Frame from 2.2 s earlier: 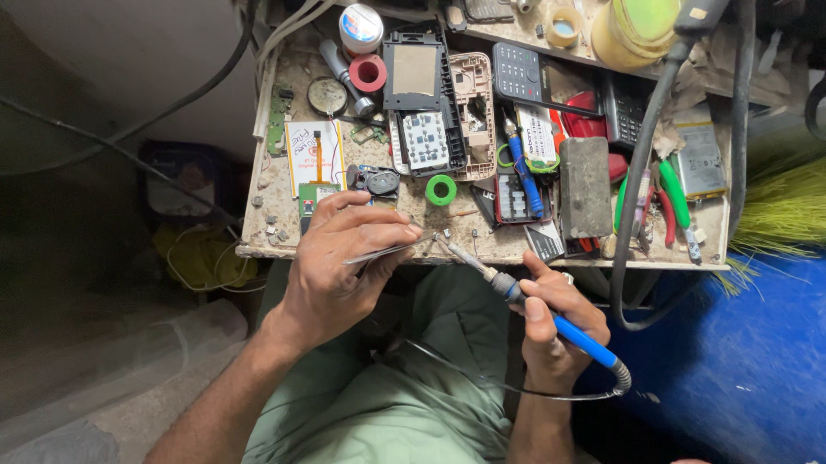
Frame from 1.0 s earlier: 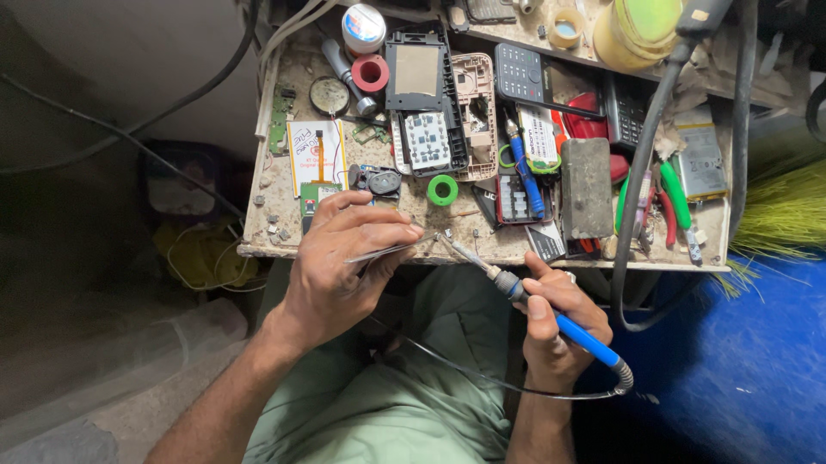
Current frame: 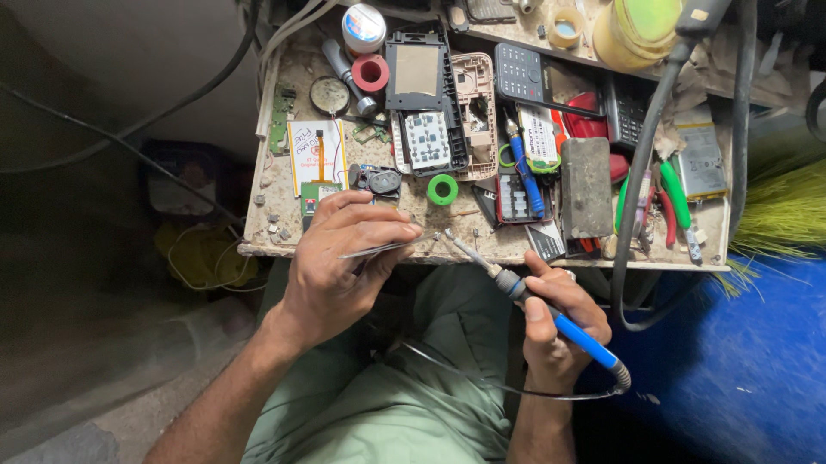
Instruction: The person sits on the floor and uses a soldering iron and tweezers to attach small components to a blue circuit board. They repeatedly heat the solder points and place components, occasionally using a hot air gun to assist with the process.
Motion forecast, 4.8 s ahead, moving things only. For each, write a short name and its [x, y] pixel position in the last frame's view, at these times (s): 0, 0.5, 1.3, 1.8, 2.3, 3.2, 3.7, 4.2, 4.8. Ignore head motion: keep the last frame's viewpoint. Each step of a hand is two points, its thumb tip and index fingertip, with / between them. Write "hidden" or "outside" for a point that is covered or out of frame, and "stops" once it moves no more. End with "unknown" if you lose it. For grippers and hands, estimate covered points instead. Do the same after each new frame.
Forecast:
metal tweezers: [383, 247] [384, 250] [385, 248] [273, 146] [255, 64] [234, 83] [386, 248] stops
left hand: [410, 246]/[410, 233] [410, 249]/[408, 238] [413, 247]/[410, 235] [333, 151]/[319, 125] [294, 77]/[282, 59] [282, 82]/[274, 69] [409, 245]/[406, 233] stops
right hand: [532, 299]/[531, 281] [523, 300]/[523, 280] [532, 298]/[530, 281] [542, 296]/[540, 277] [539, 293]/[538, 272] [548, 295]/[545, 274] [547, 298]/[545, 281] [529, 299]/[529, 282] [524, 300]/[525, 281]

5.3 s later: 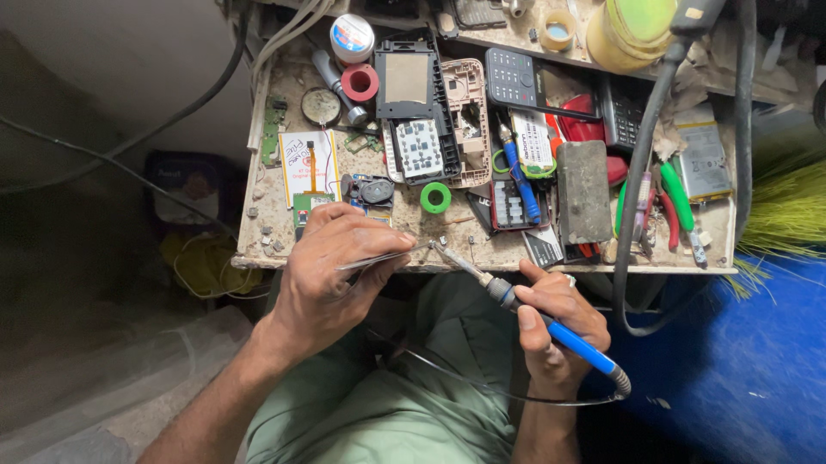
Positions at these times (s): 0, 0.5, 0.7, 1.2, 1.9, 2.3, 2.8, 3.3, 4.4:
blue-handled soldering iron: [530, 314] [564, 312] [580, 302] [565, 318] [524, 313] stops
metal tweezers: [379, 259] [372, 262] [360, 271] [367, 267] [377, 263] stops
left hand: [407, 258]/[403, 245] [404, 260]/[401, 248] [392, 263]/[385, 254] [397, 262]/[392, 255] stops
right hand: [523, 307]/[523, 289] [580, 303]/[557, 285] [608, 296]/[575, 282] [574, 311]/[558, 298] [523, 312]/[522, 291] stops

